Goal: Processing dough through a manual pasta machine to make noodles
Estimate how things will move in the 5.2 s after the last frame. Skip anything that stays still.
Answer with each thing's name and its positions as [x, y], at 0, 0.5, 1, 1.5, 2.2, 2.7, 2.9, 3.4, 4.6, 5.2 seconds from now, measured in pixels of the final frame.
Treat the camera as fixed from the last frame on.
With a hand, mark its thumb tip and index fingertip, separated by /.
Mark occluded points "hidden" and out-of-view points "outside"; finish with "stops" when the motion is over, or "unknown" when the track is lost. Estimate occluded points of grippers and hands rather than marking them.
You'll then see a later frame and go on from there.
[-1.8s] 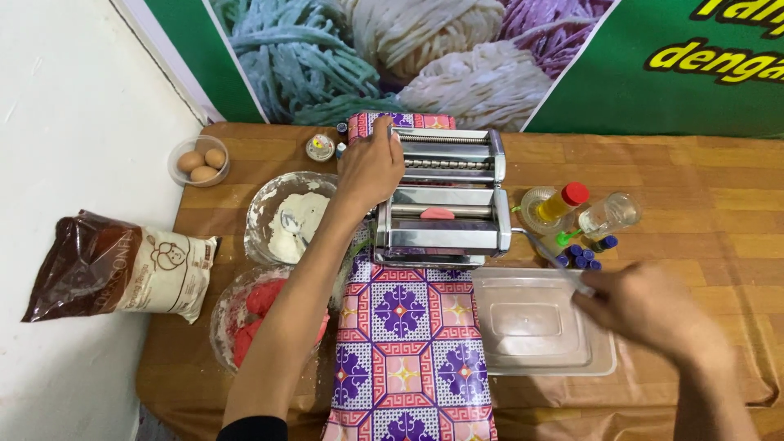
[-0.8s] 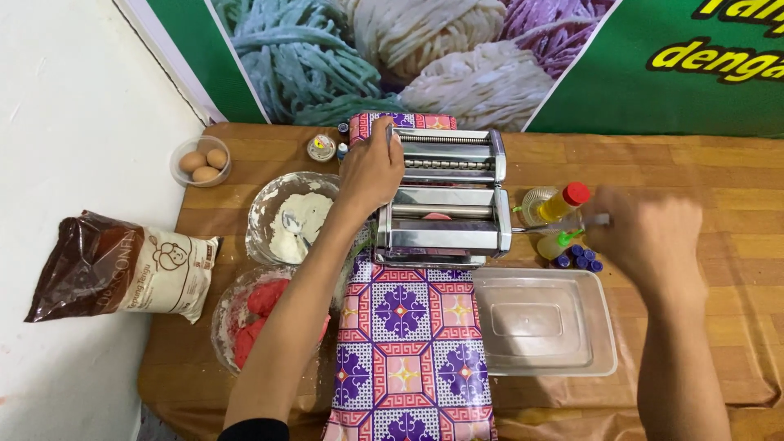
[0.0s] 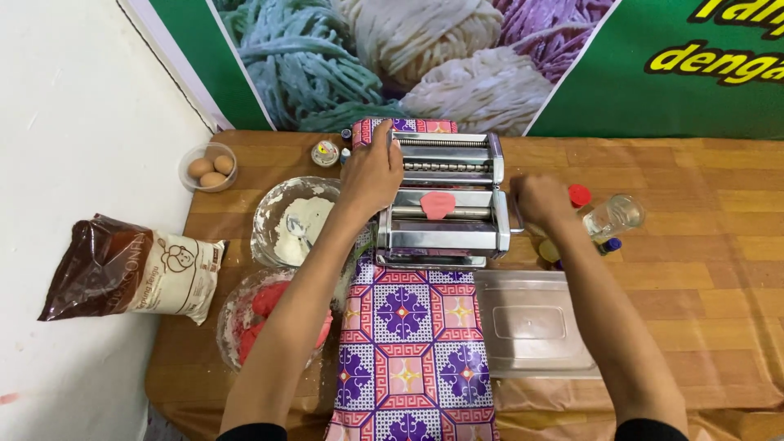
metal pasta machine crank handle: [517, 206] [546, 193] [522, 207] [523, 234] [569, 221] [563, 234] [542, 275] [522, 229] [548, 195] [534, 270]
small piece of pink dough: [437, 205] [439, 204] [440, 206] [442, 207] [438, 220] [436, 221] [439, 216] [441, 209] hidden [440, 216]
right hand: [514, 202]/[515, 197] [564, 162]/[571, 162] [524, 194]/[522, 191] [510, 241]/[523, 239] [611, 213]/[601, 207] [606, 222]/[610, 230] [548, 308]/[566, 313] [521, 211]/[524, 209] [569, 157]/[567, 158] [529, 309]/[548, 313]

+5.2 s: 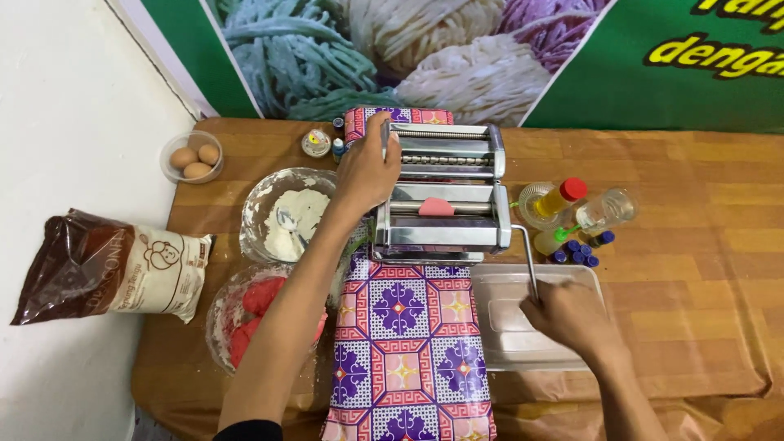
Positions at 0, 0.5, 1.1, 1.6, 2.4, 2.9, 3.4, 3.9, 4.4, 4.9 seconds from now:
metal pasta machine crank handle: [530, 263] [518, 205] [519, 248] [564, 244] [559, 251] [512, 233] [512, 208] [525, 190] [529, 183] [529, 183]
left hand: [394, 139]/[390, 118] [394, 139]/[390, 118] [353, 175]/[373, 185] [368, 196]/[374, 198] [367, 196]/[374, 195] [367, 197]/[374, 191] [364, 196]/[371, 189] [367, 197]/[373, 204] [372, 194]/[385, 222] [365, 205]/[373, 199]
right hand: [525, 303]/[543, 306] [510, 185]/[510, 188] [496, 277]/[512, 282] [586, 254]/[612, 269] [586, 253]/[588, 259] [497, 255]/[516, 253] [515, 190]/[518, 189] [527, 152]/[542, 154] [480, 228]/[491, 218] [485, 227]/[488, 240]

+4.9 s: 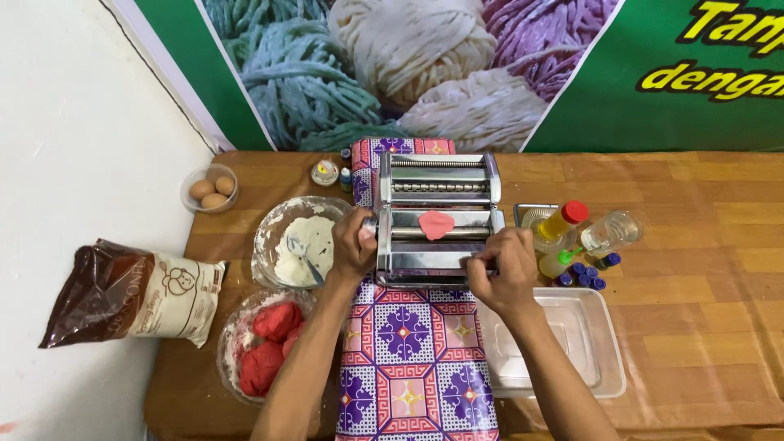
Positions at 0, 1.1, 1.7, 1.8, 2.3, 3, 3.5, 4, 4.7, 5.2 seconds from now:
metal pasta machine crank handle: [522, 207] [515, 237] [524, 284] [532, 290] [548, 211] [516, 252] [529, 285] [520, 219] [532, 287] [517, 245]
left hand: [368, 230]/[376, 224] [409, 157]/[409, 153] [406, 155]/[409, 155] [407, 153]/[409, 157] [429, 167]/[413, 155] [439, 182]/[410, 158] stops
right hand: [481, 251]/[484, 263] [518, 224]/[514, 216] [522, 327]/[537, 333] [536, 339]/[568, 345] [579, 182]/[583, 190] [498, 278]/[514, 278] [525, 331]/[554, 343] [519, 194]/[518, 188] [530, 325]/[551, 333] [512, 236]/[517, 232]

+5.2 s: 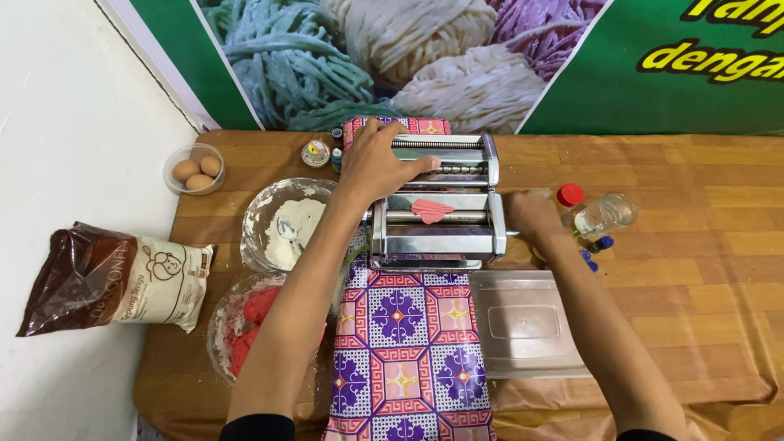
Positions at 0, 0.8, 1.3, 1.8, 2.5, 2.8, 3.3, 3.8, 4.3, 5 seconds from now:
metal pasta machine crank handle: [513, 230] [554, 223] [530, 193] [514, 212] [527, 272] [552, 270] [513, 248] [533, 198] [546, 274] [525, 204]
small piece of pink dough: [430, 211] [432, 223] [432, 221] [433, 223] [434, 222] [434, 221] [434, 221] [435, 220] [433, 217] [441, 222]
right hand: [508, 221]/[513, 217] [597, 201]/[604, 206] [539, 146]/[545, 145] [510, 202]/[508, 193] [523, 324]/[544, 328] [558, 286]/[557, 278] [495, 266]/[506, 265] [539, 159]/[554, 155] [571, 285]/[585, 305] [523, 163]/[535, 164]

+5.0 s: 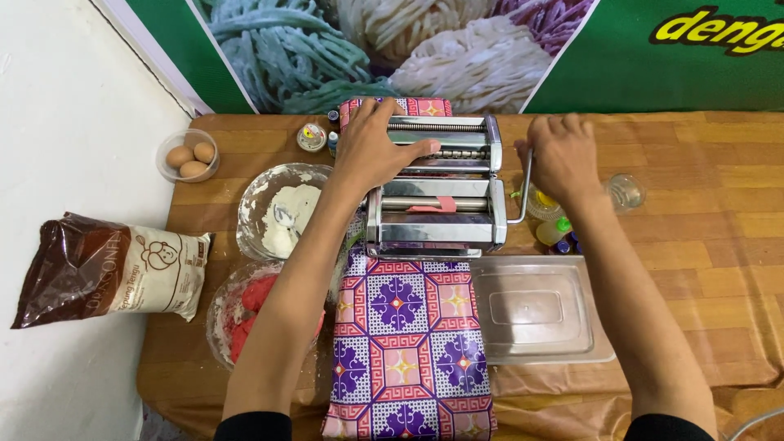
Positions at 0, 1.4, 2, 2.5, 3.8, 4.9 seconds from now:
metal pasta machine crank handle: [526, 184] [551, 184] [513, 236] [518, 241] stops
small piece of pink dough: [439, 205] hidden hidden hidden [409, 287] [406, 282]
left hand: [434, 149]/[401, 119] [435, 143]/[399, 113] [435, 146]/[401, 116] [430, 147]/[391, 107] [406, 274]/[407, 274] [400, 273]/[406, 265]
right hand: [524, 141]/[537, 141] [580, 151]/[583, 148] [499, 252]/[514, 254] [420, 253]/[427, 242] [422, 279]/[423, 267] [411, 292]/[424, 253]

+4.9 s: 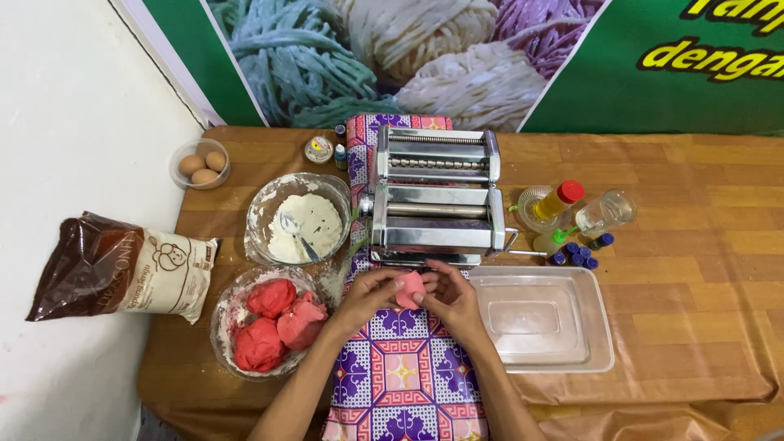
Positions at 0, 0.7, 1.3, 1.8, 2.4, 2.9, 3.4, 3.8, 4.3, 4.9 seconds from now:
small piece of pink dough: [409, 289] [413, 297] [413, 293] [413, 296] [415, 293] [430, 291] [416, 281] [417, 281] [423, 298] [415, 289]
left hand: [403, 280]/[409, 273] [407, 295]/[411, 289] [405, 281]/[409, 273] [404, 287]/[411, 277] [411, 298]/[408, 271] [422, 307]/[426, 294] [419, 284]/[415, 277] [424, 298]/[422, 271] [420, 306]/[413, 283] [414, 294]/[412, 285]
right hand: [413, 299]/[427, 261] [420, 298]/[425, 294] [426, 282]/[423, 274] [420, 293]/[419, 284] [420, 298]/[426, 281] [425, 297]/[430, 272] [428, 284]/[439, 262] [417, 296]/[426, 270] [435, 296]/[435, 281] [434, 297]/[430, 285]

